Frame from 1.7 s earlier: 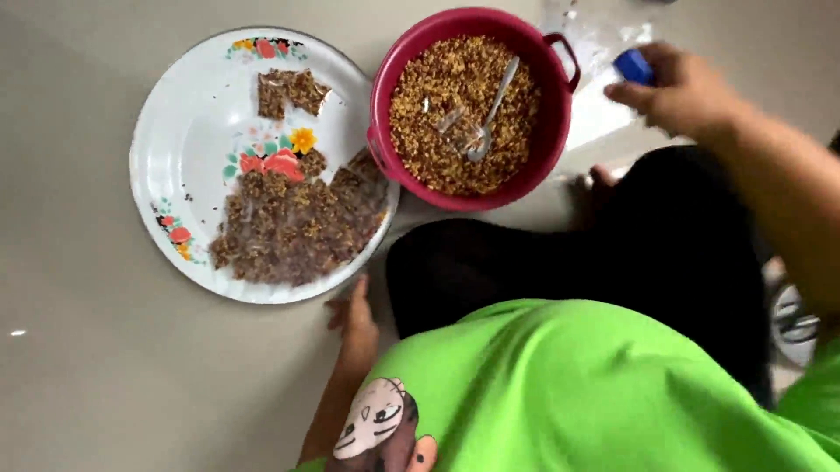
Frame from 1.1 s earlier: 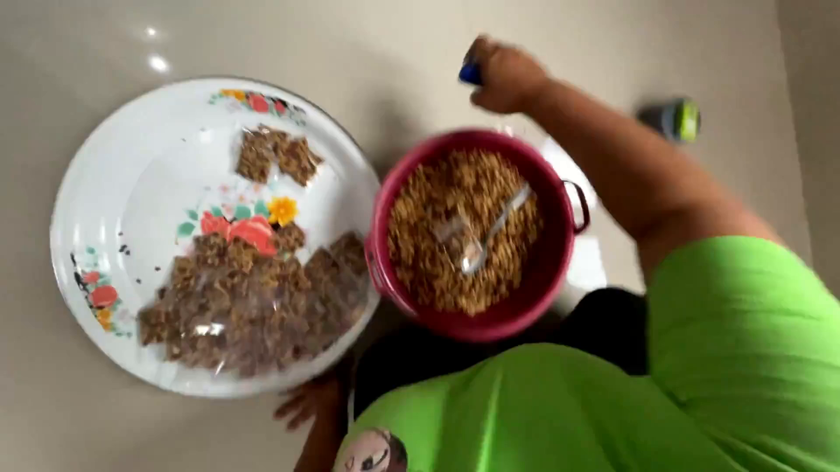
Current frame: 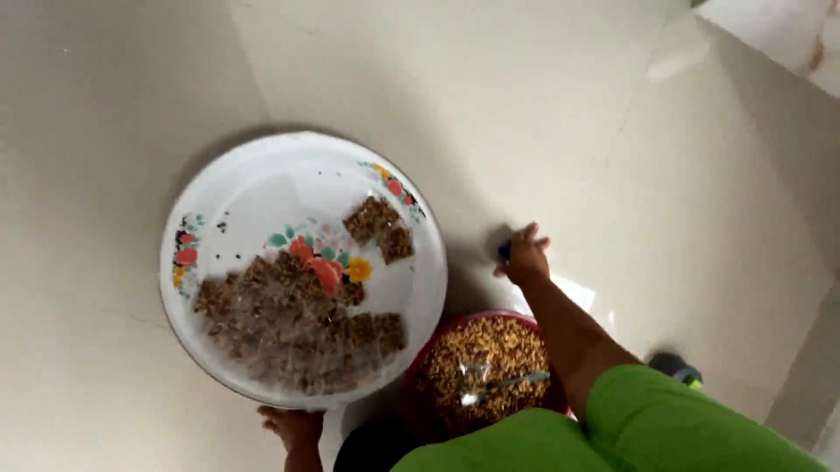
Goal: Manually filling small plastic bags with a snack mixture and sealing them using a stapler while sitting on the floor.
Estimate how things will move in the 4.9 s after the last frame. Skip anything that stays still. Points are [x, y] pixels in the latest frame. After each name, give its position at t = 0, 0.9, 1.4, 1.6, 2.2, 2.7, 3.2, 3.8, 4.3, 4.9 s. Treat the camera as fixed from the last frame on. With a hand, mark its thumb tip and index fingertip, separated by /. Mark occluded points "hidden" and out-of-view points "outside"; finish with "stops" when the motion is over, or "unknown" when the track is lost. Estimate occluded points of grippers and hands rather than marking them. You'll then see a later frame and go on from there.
blue stapler: [505, 250] [508, 244] [514, 250] [513, 252] [524, 248] [625, 346] [644, 378] [616, 407] outside [585, 450]
left hand: [326, 397]/[265, 395] [345, 397]/[308, 378] [365, 364]/[312, 390] [381, 371]/[330, 365] [376, 368]/[307, 382] [388, 442]/[381, 423] outside/[393, 471] [355, 471]/[349, 449] outside outside
right hand: [498, 276]/[521, 234] [500, 272]/[529, 223] [502, 273]/[537, 223] [502, 272]/[537, 223] [512, 266]/[544, 230] [604, 333]/[630, 337] [625, 360]/[655, 372] [594, 412]/[624, 403] outside/[602, 467] [566, 460]/[589, 424]

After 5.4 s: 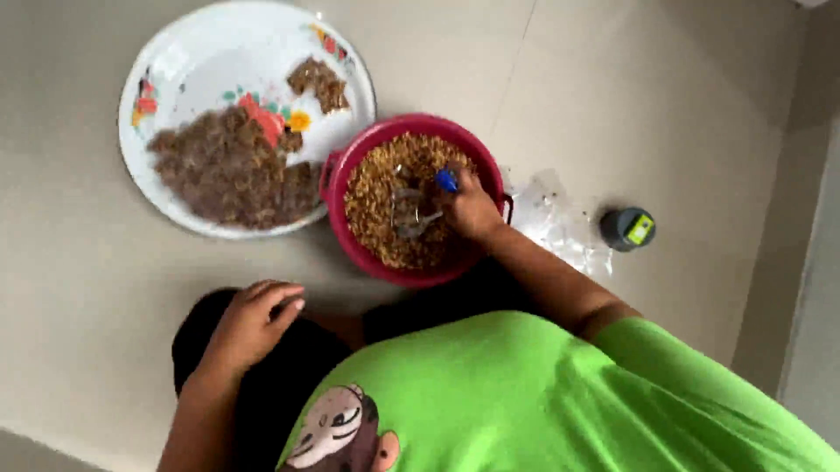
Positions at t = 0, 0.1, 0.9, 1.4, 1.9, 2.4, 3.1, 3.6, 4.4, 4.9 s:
blue stapler: [448, 181] [441, 187] [439, 172] [463, 176] [452, 178] [464, 188] [470, 191] [475, 205] [454, 193] [437, 199]
small clear plastic bag of snack mix: [408, 207] [408, 207] [409, 210] [422, 228] [420, 235] [421, 238] [426, 233] [413, 233] stops
left hand: [299, 308]/[303, 291] [298, 334]/[300, 318] [365, 242]/[363, 211] [418, 222]/[414, 221] [413, 208]/[409, 217] [416, 218]/[412, 224] [411, 208]/[416, 216] [406, 216]/[406, 210] [410, 223]/[406, 218] [412, 223]/[409, 217]
right hand: [438, 209]/[436, 201] [436, 207]/[434, 194] [417, 208]/[422, 200] [429, 217]/[434, 197] [425, 215]/[430, 209] [435, 224]/[440, 219] [446, 219]/[446, 213] [472, 219]/[475, 192] [451, 180]/[448, 186] [420, 189]/[429, 192]

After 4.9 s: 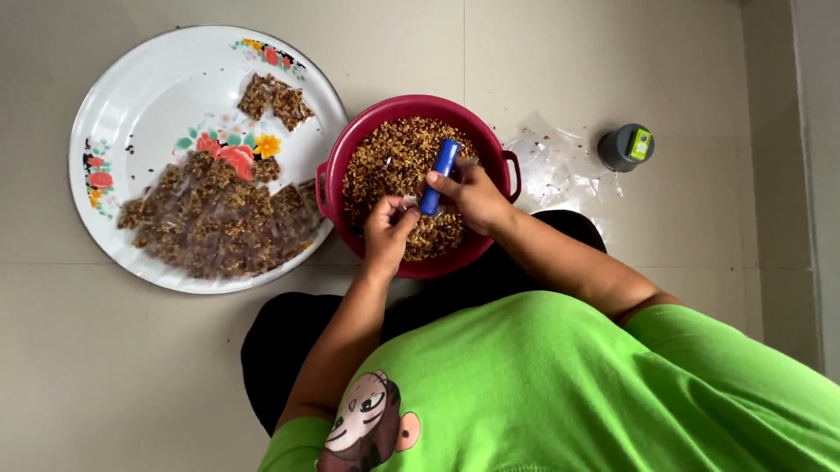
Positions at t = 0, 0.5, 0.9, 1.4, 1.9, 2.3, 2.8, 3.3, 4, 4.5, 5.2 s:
blue stapler: [440, 176] [433, 171] [432, 169] [428, 171] [426, 172] [424, 169] [428, 165] [485, 157] [445, 175] [439, 179] [437, 183]
left hand: [420, 208]/[415, 203] [432, 211]/[423, 204] [434, 210]/[425, 204] [430, 209]/[423, 202] [432, 210]/[424, 201] [431, 209]/[424, 202] [442, 221]/[432, 200] [430, 209]/[430, 202] [438, 218]/[435, 214] [442, 222]/[430, 208] [438, 222]/[430, 210]
right hand: [421, 172]/[427, 171] [417, 175]/[425, 170] [415, 178]/[424, 173] [416, 180]/[426, 172] [410, 184]/[425, 171] [409, 182]/[423, 168] [412, 168]/[422, 159] [474, 153]/[471, 159] [430, 193]/[432, 178] stops

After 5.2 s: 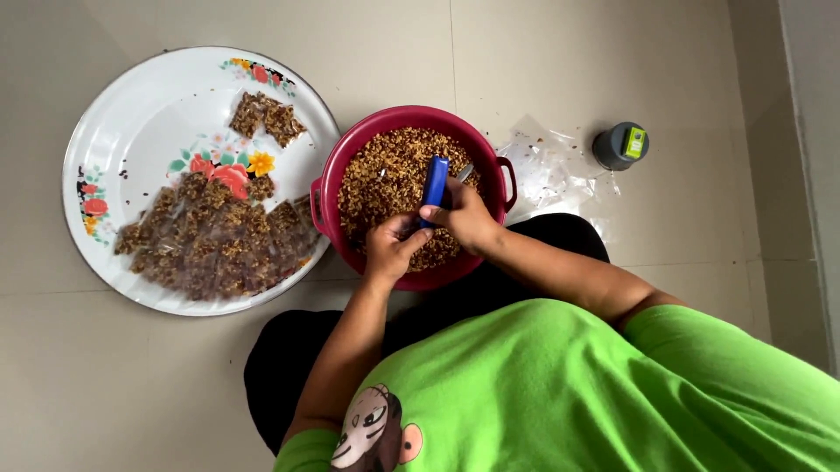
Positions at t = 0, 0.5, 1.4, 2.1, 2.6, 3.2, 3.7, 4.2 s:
blue stapler: [433, 190] [440, 177] [437, 178] [429, 187] [447, 173] [422, 207] [433, 217] [456, 235]
small clear plastic bag of snack mix: [424, 241] [415, 225] [414, 227] [421, 236] [419, 227] [419, 244] [412, 240] [411, 245]
left hand: [436, 231]/[427, 219] [431, 227]/[424, 201] [430, 228]/[422, 197] [435, 228]/[424, 210] [409, 212]/[405, 187] [423, 220]/[417, 203] [396, 211]/[405, 200] [396, 213]/[406, 207]
right hand: [422, 206]/[428, 192] [427, 188]/[429, 179] [423, 198]/[426, 183] [417, 212]/[423, 188] [449, 166]/[444, 152] [421, 216]/[429, 201] [459, 241]/[457, 212] [494, 262]/[490, 227]

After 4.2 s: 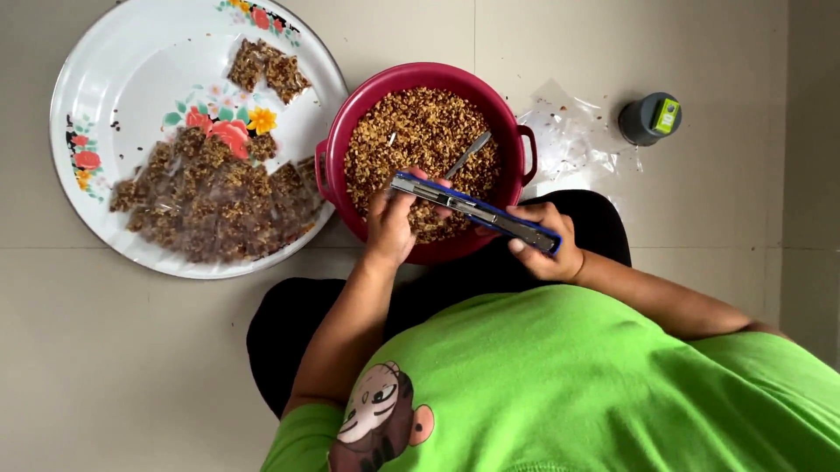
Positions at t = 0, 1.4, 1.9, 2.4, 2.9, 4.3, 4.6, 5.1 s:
blue stapler: [472, 211] [451, 195] [454, 185] [471, 158] [482, 129] [442, 153] [445, 154] [447, 167]
small clear plastic bag of snack mix: [424, 219] [430, 217] [436, 216] [427, 205] [430, 198] [434, 208] [434, 212] [436, 225]
left hand: [409, 185]/[420, 178] [419, 188]/[433, 172] [442, 195]/[450, 188] [440, 194]/[447, 170] [444, 197]/[435, 184] [454, 204]/[443, 185] [455, 205]/[443, 182] [446, 190]/[454, 173]
right hand: [510, 242]/[509, 204] [480, 227]/[477, 195] [459, 204]/[463, 187] [469, 181]/[477, 120] [475, 134]/[464, 134] [439, 175]/[440, 163] [438, 180]/[438, 164] [453, 171]/[437, 154]

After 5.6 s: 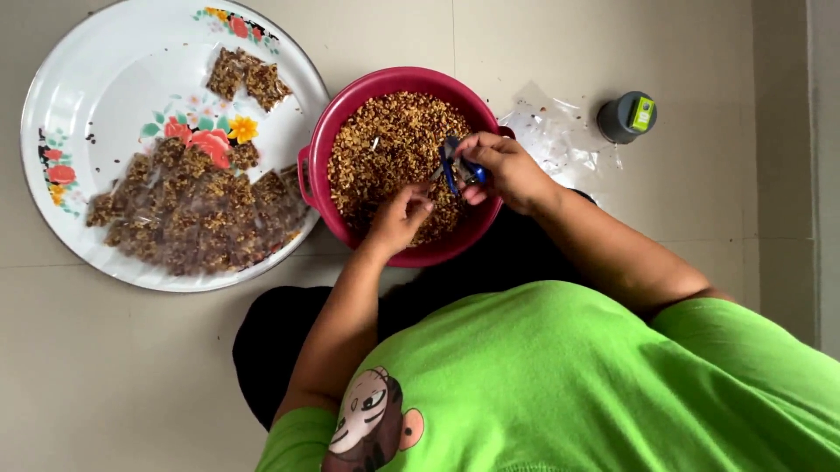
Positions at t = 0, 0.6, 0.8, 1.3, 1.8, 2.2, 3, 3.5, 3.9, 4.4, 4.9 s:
blue stapler: [459, 167] [429, 188] [433, 197] [424, 192] [413, 203] [395, 211] [443, 224] [409, 206] [404, 203] stops
left hand: [434, 203]/[427, 185] [423, 201]/[425, 179] [428, 206]/[429, 186] [364, 193]/[384, 176] [337, 181]/[363, 172] [322, 182]/[352, 172] [452, 239]/[452, 210] [382, 190]/[406, 187] [377, 187]/[402, 185] [370, 186]/[400, 180] [373, 187]/[398, 179]
right hand: [464, 149]/[456, 151] [431, 203]/[428, 173] [429, 212]/[440, 190] [470, 211]/[477, 187] [476, 245]/[477, 222] [467, 259]/[453, 225] [447, 185]/[422, 208] [425, 233]/[408, 194] [411, 232]/[391, 185] [415, 239]/[407, 233] [420, 234]/[405, 210]

